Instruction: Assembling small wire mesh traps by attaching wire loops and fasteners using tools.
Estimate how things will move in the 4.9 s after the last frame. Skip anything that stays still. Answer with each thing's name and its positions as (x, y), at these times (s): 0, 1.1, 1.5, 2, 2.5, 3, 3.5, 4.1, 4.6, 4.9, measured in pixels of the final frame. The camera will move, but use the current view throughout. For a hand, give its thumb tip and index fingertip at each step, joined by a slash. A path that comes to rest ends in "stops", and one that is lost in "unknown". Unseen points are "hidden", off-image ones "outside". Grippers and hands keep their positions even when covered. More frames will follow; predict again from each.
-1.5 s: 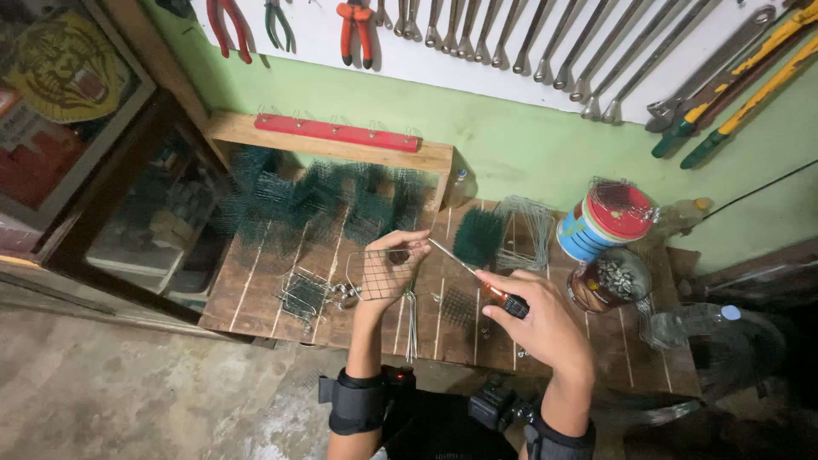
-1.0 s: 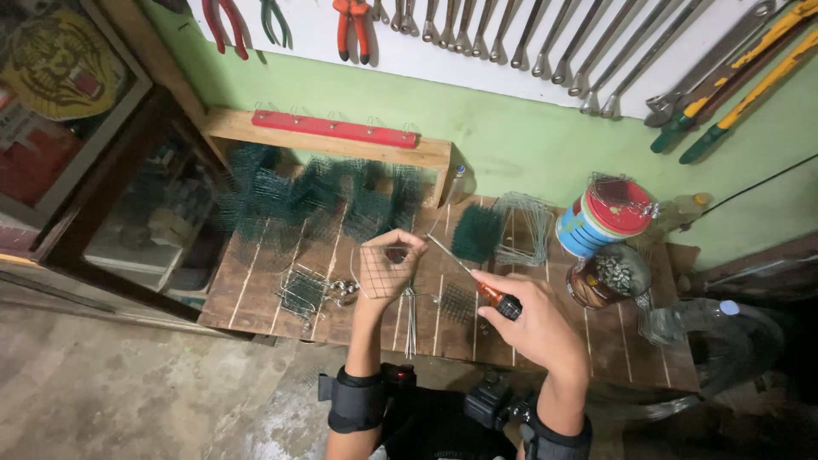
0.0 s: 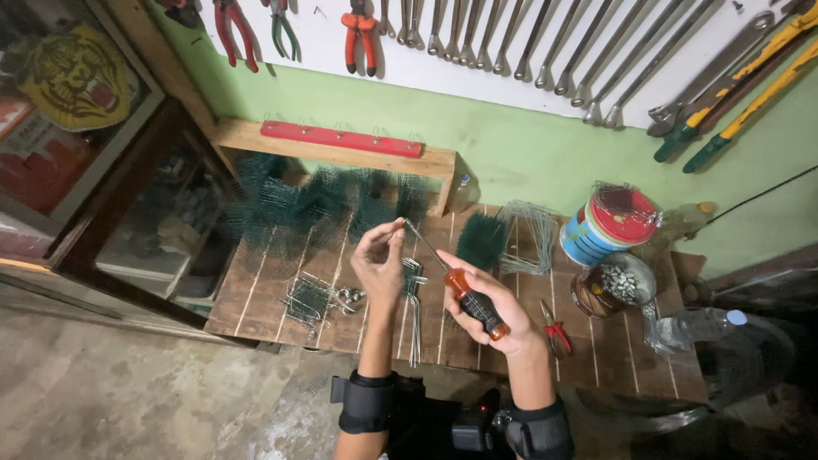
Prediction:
orange and black handled screwdriver tool: (455, 279) (447, 288) (448, 297) (444, 276) (520, 238) (507, 232) (482, 230) (532, 245) (529, 238) (535, 242)
wire frame with mesh panel: (382, 258) (376, 266) (376, 268) (367, 267) (387, 267) (414, 285) (427, 284) (451, 278) (453, 283) (464, 277)
left hand: (400, 232)/(395, 224) (398, 230)/(398, 220) (402, 234)/(402, 224) (389, 233)/(389, 223) (419, 233)/(414, 218) (447, 244)/(449, 233) (438, 278)/(455, 240) (455, 256)/(456, 233) (461, 261)/(462, 234) (456, 249)/(452, 227)
right hand: (470, 272)/(441, 251) (460, 285)/(437, 261) (446, 310)/(437, 268) (460, 304)/(434, 246) (473, 246)/(481, 251) (463, 238)/(473, 231) (463, 242)/(468, 230) (479, 239)/(485, 239) (490, 240)/(494, 215) (503, 245)/(513, 224)

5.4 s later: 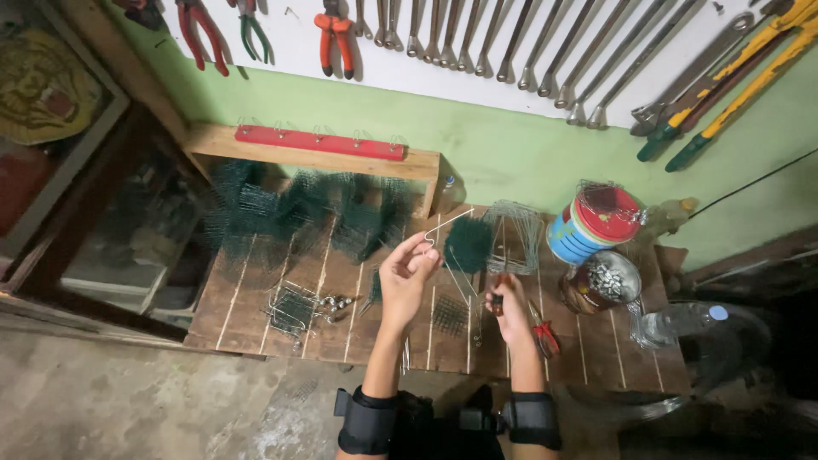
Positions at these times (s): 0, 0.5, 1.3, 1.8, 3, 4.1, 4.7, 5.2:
orange and black handled screwdriver tool: (497, 286) (520, 306) (528, 301) stops
wire frame with mesh panel: (447, 281) (471, 275) (525, 295) (513, 296) (522, 304) (512, 295) (546, 300) (567, 298)
small silver metal bead weight: hidden hidden hidden hidden hidden (593, 232) (646, 214) (625, 239)
left hand: (431, 255)/(425, 236) (430, 243)/(430, 227) (486, 257)/(488, 237) (471, 253)/(467, 230) (490, 260)/(479, 245) (491, 247)/(482, 233) (549, 244)/(544, 229) (562, 262)/(560, 251)
right hand: (497, 288)/(500, 276) (510, 302)/(520, 289) (517, 302)/(510, 301) (601, 262)/(603, 254) (574, 265)/(572, 256) (591, 230)/(593, 231) (649, 223)/(651, 211) (635, 238)/(638, 230)

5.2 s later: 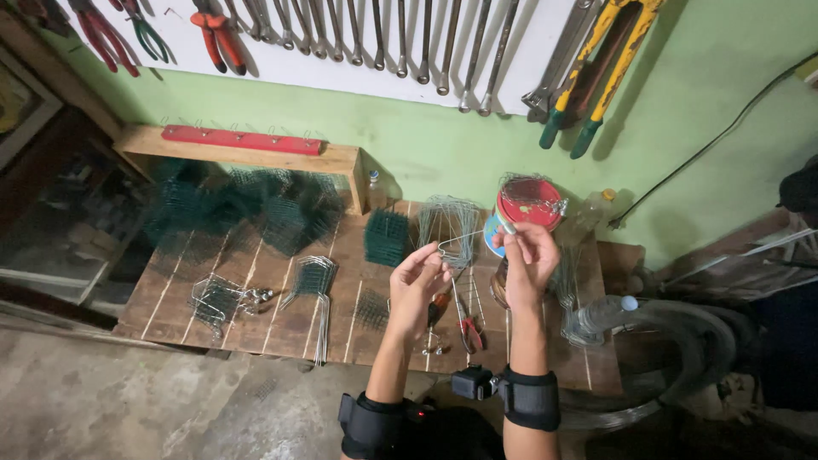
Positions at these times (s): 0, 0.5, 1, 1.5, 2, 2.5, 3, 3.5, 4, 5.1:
orange and black handled screwdriver tool: (444, 298) (444, 298) (444, 298) (444, 298) (444, 298) (444, 298) (444, 298) (444, 298) (444, 298) (431, 322)
wire frame with mesh panel: (441, 294) (457, 297) (467, 299) (473, 294) (485, 305) (483, 301) (488, 302) (475, 306) (436, 306) (290, 296)
small silver metal bead weight: (500, 236) (504, 231) (474, 241) (443, 239) (444, 242) (444, 236) (445, 240) (437, 241) (416, 254) hidden
left hand: (435, 258)/(439, 247) (445, 262)/(448, 249) (452, 263)/(451, 245) (440, 258)/(441, 234) (443, 259)/(452, 242) (443, 254)/(447, 230) (443, 256)/(450, 235) (431, 257)/(445, 250) (392, 238)/(400, 225) (271, 216)/(280, 208)
right hand: (508, 235)/(513, 227) (502, 239)/(510, 223) (492, 243)/(506, 214) (483, 267)/(478, 250) (480, 264)/(480, 266) (480, 260)/(481, 259) (482, 260)/(481, 256) (473, 263)/(472, 259) (429, 264)/(430, 258) (424, 322)/(437, 318)

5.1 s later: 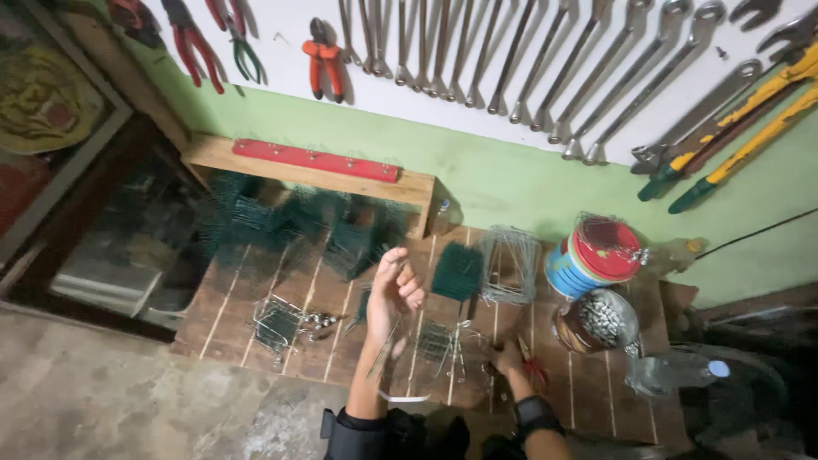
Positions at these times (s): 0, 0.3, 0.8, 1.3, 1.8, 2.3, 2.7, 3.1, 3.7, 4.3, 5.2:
orange and black handled screwdriver tool: (493, 349) (546, 321) (567, 263) (523, 268) (521, 273) (520, 282) (522, 287) (516, 287) (514, 281) (495, 288) (490, 272)
wire frame with mesh panel: (417, 354) (405, 341) (397, 334) (409, 354) (404, 358) (413, 360) (423, 361) (425, 363) (411, 360) (403, 355) (422, 341)
left hand: (393, 264)/(401, 254) (390, 246)/(398, 241) (402, 233)/(410, 219) (414, 251)/(423, 240) (408, 256)/(419, 244) (417, 267)/(429, 257) (419, 273)/(432, 259) (418, 271)/(431, 261) (414, 268)/(425, 261) (405, 262)/(413, 256) (412, 257)/(418, 253)
right hand: (482, 346)/(494, 342) (539, 327)/(553, 316) (615, 281)/(620, 279) (572, 277)/(578, 270) (571, 282)/(566, 287) (574, 287)/(571, 291) (581, 287)/(561, 295) (572, 284)/(557, 298) (570, 280)/(550, 291) (499, 304)/(491, 296) (493, 291)/(474, 256)

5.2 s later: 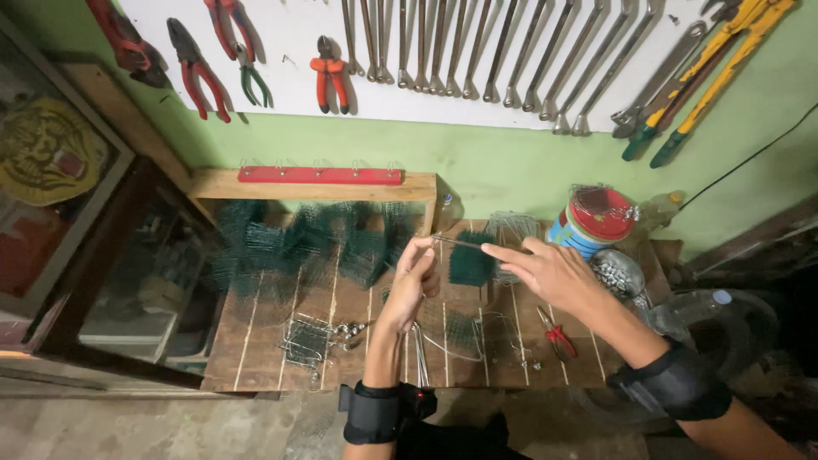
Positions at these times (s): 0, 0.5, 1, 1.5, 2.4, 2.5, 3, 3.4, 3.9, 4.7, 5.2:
orange and black handled screwdriver tool: (501, 256) (491, 259) (496, 270) (488, 269) (485, 268) (486, 267) (493, 278) (492, 268) (494, 276) stops
wire frame with mesh panel: (452, 327) (449, 328) (448, 326) (463, 327) (458, 327) (467, 329) (458, 328) (469, 326) (472, 330) (476, 326) (478, 332)
left hand: (431, 252)/(435, 248) (426, 251)/(429, 247) (429, 253)/(431, 253) (430, 251)/(443, 260) (430, 254)/(440, 262) (430, 252)/(440, 261) (429, 258)/(438, 267) stops
right hand: (509, 271)/(486, 242) (495, 272)/(471, 247) (492, 278)/(472, 243) (487, 283)/(468, 253) (487, 286)/(463, 253) (489, 286)/(463, 255) (486, 292)/(466, 260) (504, 280)/(472, 257) (494, 293)/(472, 259) (515, 278)/(472, 261) (491, 295)/(471, 263)

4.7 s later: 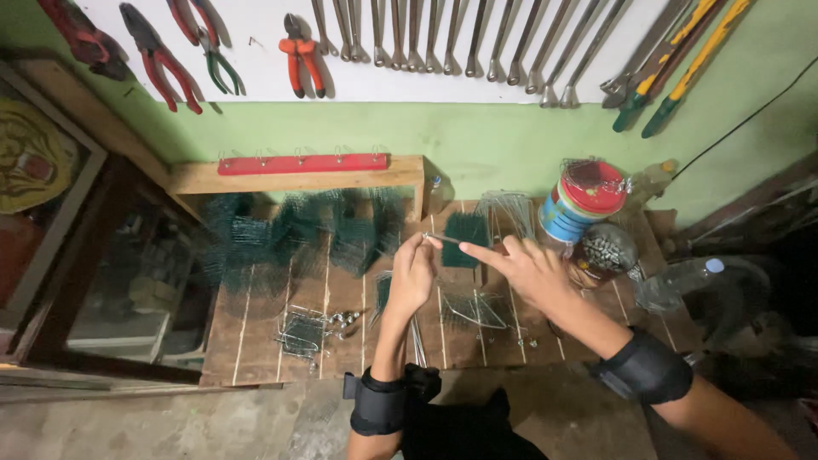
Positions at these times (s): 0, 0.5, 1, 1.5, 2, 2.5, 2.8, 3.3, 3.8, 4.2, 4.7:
orange and black handled screwdriver tool: (486, 253) (488, 260) (493, 267) (484, 251) (487, 256) (486, 273) (480, 261) (486, 277) (490, 253) (494, 254) (502, 262)
wire frame with mesh panel: (472, 308) (474, 315) (478, 315) (474, 306) (474, 308) (464, 312) (471, 313) (465, 325) (464, 323) (471, 305) (465, 320)
small silver metal bead weight: hidden hidden hidden hidden hidden (420, 251) (422, 243) (419, 249) (415, 245) (427, 235) (437, 238)
left hand: (425, 244)/(438, 249) (422, 247)/(435, 251) (430, 252)/(436, 257) (421, 244)/(419, 210) (419, 244)/(427, 223) (413, 245)/(414, 215) (414, 245)/(426, 245) (414, 255)/(413, 226) (414, 249)/(420, 252) (421, 240)/(430, 225) (427, 240)/(437, 228)
right hand: (510, 258)/(465, 243) (486, 277)/(463, 245) (487, 282)/(465, 242) (483, 280)/(461, 241) (488, 278)/(463, 244) (482, 289)/(453, 250) (494, 270)/(457, 247) (486, 293)/(457, 260) (505, 260)/(456, 249) (499, 269)/(479, 237) (503, 282)/(480, 242)

